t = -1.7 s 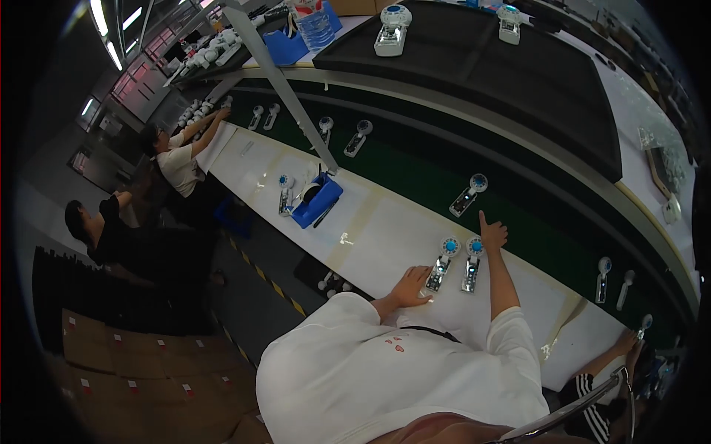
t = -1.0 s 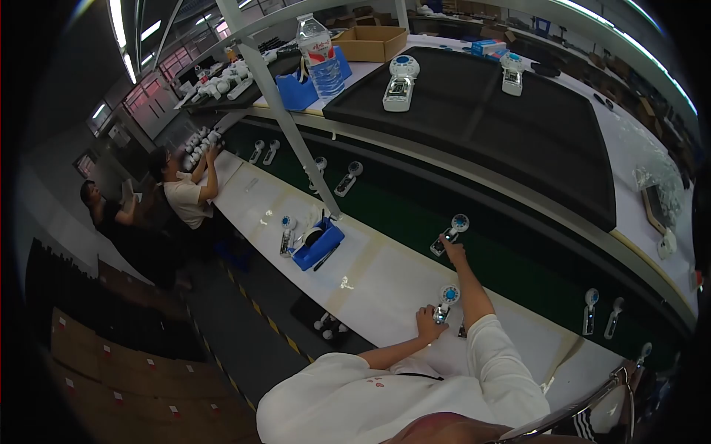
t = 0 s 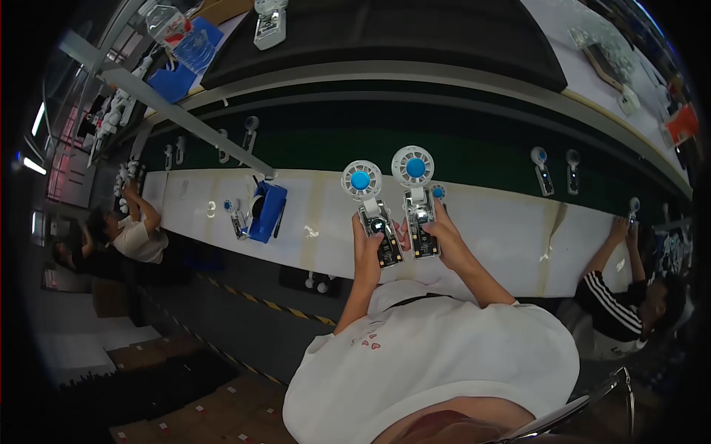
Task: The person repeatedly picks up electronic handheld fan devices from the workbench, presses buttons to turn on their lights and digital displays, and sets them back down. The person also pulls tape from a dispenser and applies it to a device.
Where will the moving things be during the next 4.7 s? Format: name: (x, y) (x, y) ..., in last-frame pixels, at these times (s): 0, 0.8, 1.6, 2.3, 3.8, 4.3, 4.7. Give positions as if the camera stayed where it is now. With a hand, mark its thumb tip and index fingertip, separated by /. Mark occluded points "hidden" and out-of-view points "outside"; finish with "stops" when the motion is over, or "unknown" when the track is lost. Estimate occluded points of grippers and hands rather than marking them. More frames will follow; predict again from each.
white handheld fan: (371, 211) (439, 226) (494, 240) (492, 218) (414, 134) (381, 145) (381, 145)
white handheld fan: (418, 199) (507, 242) (568, 275) (565, 239) (548, 263) stops
white handheld fan: (542, 171) (542, 171) (542, 171) (542, 171) (542, 171) (467, 146) (564, 218)
white handheld fan: (572, 172) (572, 172) (572, 172) (572, 172) (498, 149) (503, 182) (516, 215)
left hand: (378, 234)/(376, 211) (429, 252)/(428, 217) (468, 262)/(473, 225) (469, 245)/(473, 211) (409, 144)/(394, 141) (433, 152)/(419, 147) (478, 208)/(481, 190)
right hand: (426, 228)/(417, 195) (477, 252)/(471, 217) (505, 272)/(508, 234) (498, 254)/(499, 219) (494, 155)/(509, 151) (492, 195)/(501, 195) (508, 233)/(510, 219)

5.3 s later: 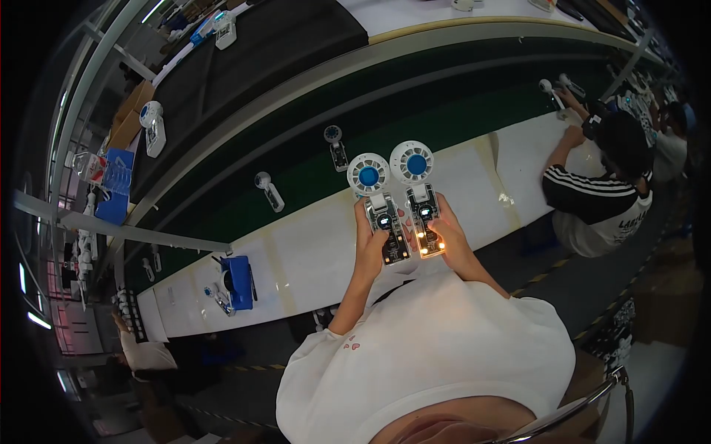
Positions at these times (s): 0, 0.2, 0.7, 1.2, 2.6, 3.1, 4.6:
white handheld fan: (379, 206) (387, 220) (401, 244) (402, 259) (326, 150) (332, 142) (256, 157)
white handheld fan: (420, 196) (425, 204) (430, 214) (429, 216) (397, 160) (391, 147) (300, 125)
left hand: (387, 232)/(377, 195) (390, 236)/(379, 200) (393, 250)/(380, 207) (392, 251)/(378, 207) (330, 187)/(322, 180) (335, 172)/(327, 173) (361, 231)/(347, 217)
right hand: (432, 224)/(419, 195) (434, 230)/(424, 200) (439, 242)/(429, 208) (439, 244)/(428, 207) (395, 173)/(397, 169) (388, 160)/(398, 153) (410, 3)/outside

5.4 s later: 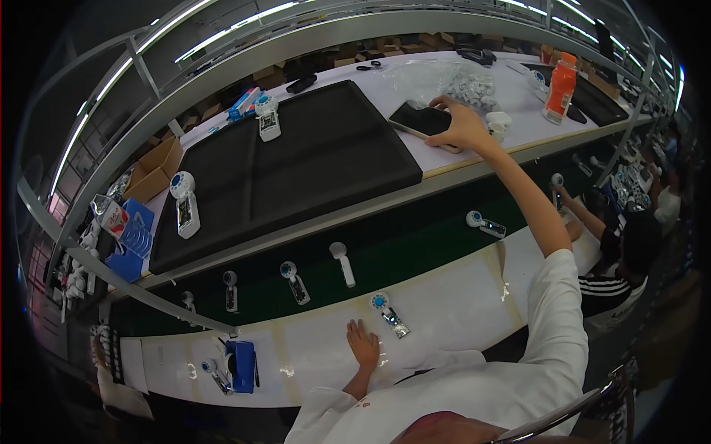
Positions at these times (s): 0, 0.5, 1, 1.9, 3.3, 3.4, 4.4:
white handheld fan: (389, 315) (389, 315) (389, 315) (381, 319) (364, 348) (366, 351) (361, 385)
white handheld fan: (485, 224) (485, 224) (485, 224) (434, 245) (391, 331) (394, 336) (386, 372)
left hand: (372, 335)/(360, 321) (372, 335)/(359, 322) (372, 335)/(360, 322) (406, 328)/(378, 326) (378, 369)/(359, 351) (379, 372)/(362, 354) (378, 404)/(363, 387)
right hand: (432, 142)/(435, 107) (431, 144)/(430, 108) (429, 145)/(428, 113) (444, 257)/(447, 240) (408, 345)/(393, 330) (409, 349)/(395, 333) (408, 383)/(387, 367)

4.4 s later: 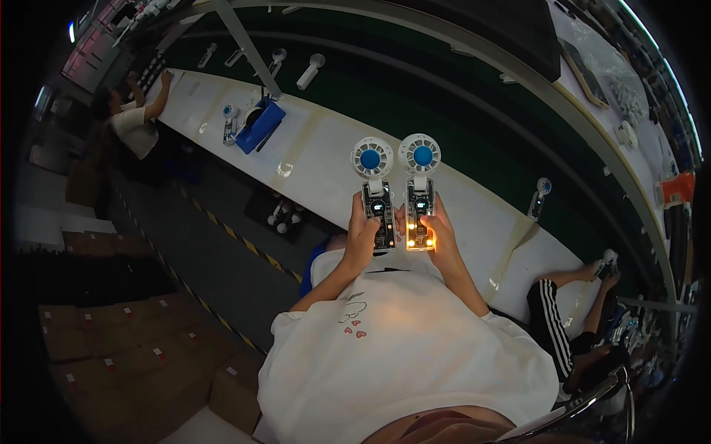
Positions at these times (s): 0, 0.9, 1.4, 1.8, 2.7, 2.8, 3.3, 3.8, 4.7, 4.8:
white handheld fan: (375, 191) (348, 184) (352, 134) (361, 114) (352, 81) stops
white handheld fan: (420, 190) (385, 175) (386, 131) (389, 115) (381, 89) stops
left hand: (378, 218)/(378, 193) (351, 210)/(350, 186) (347, 145)/(347, 130) (361, 121)/(354, 110) (224, 145)/(218, 144) (215, 138)/(206, 136) (230, 138)/(225, 129) (229, 139)/(223, 131) stops
right hand: (422, 218)/(415, 192) (392, 205)/(380, 178) (379, 148)/(382, 136) (385, 128)/(389, 123) unknown

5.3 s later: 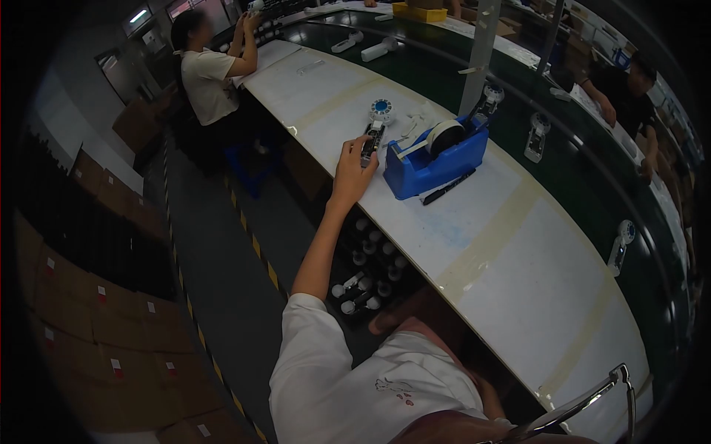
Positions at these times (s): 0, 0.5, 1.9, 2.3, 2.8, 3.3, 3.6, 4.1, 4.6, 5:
white handheld fan: (620, 248) (620, 248) (620, 248) (620, 248) (620, 248) (549, 159) (544, 151) (538, 148) (502, 121) (502, 121)
small piece of masking tape: hidden hidden (400, 149) (396, 152) (350, 165) (363, 133) (371, 136) (379, 138) (368, 144) (367, 144)
left hand: (375, 154)/(369, 138) (377, 154)/(365, 132) (400, 151)/(393, 149) (392, 156)/(390, 156) (349, 162)/(349, 166) (365, 132)/(360, 129) (370, 138)/(365, 138) (377, 141)/(370, 138) (368, 143)/(355, 141) (364, 144)/(346, 143)

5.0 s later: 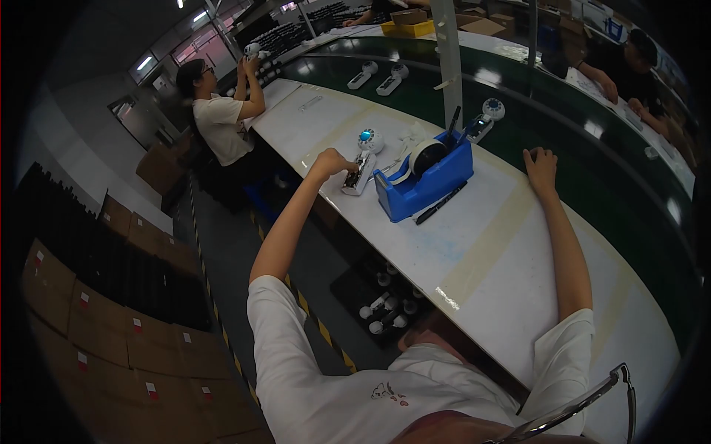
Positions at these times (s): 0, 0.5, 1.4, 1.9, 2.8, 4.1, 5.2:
white handheld fan: (483, 121) (472, 115) (447, 101) (517, 115) (612, 307) (610, 287) (594, 272)
white handheld fan: hidden hidden hidden hidden hidden (681, 293) (639, 320)
left hand: (355, 169)/(341, 171) (326, 156)/(338, 175) (335, 165)/(333, 173) (329, 160)/(331, 171) outside (592, 329)/(622, 295) (583, 289)/(590, 257)
right hand: (525, 152)/(533, 155) (474, 116)/(473, 108) (433, 110)/(435, 100) (511, 127)/(508, 107) (608, 323)/(626, 294) (672, 292)/(675, 303) (609, 321)/(613, 298)

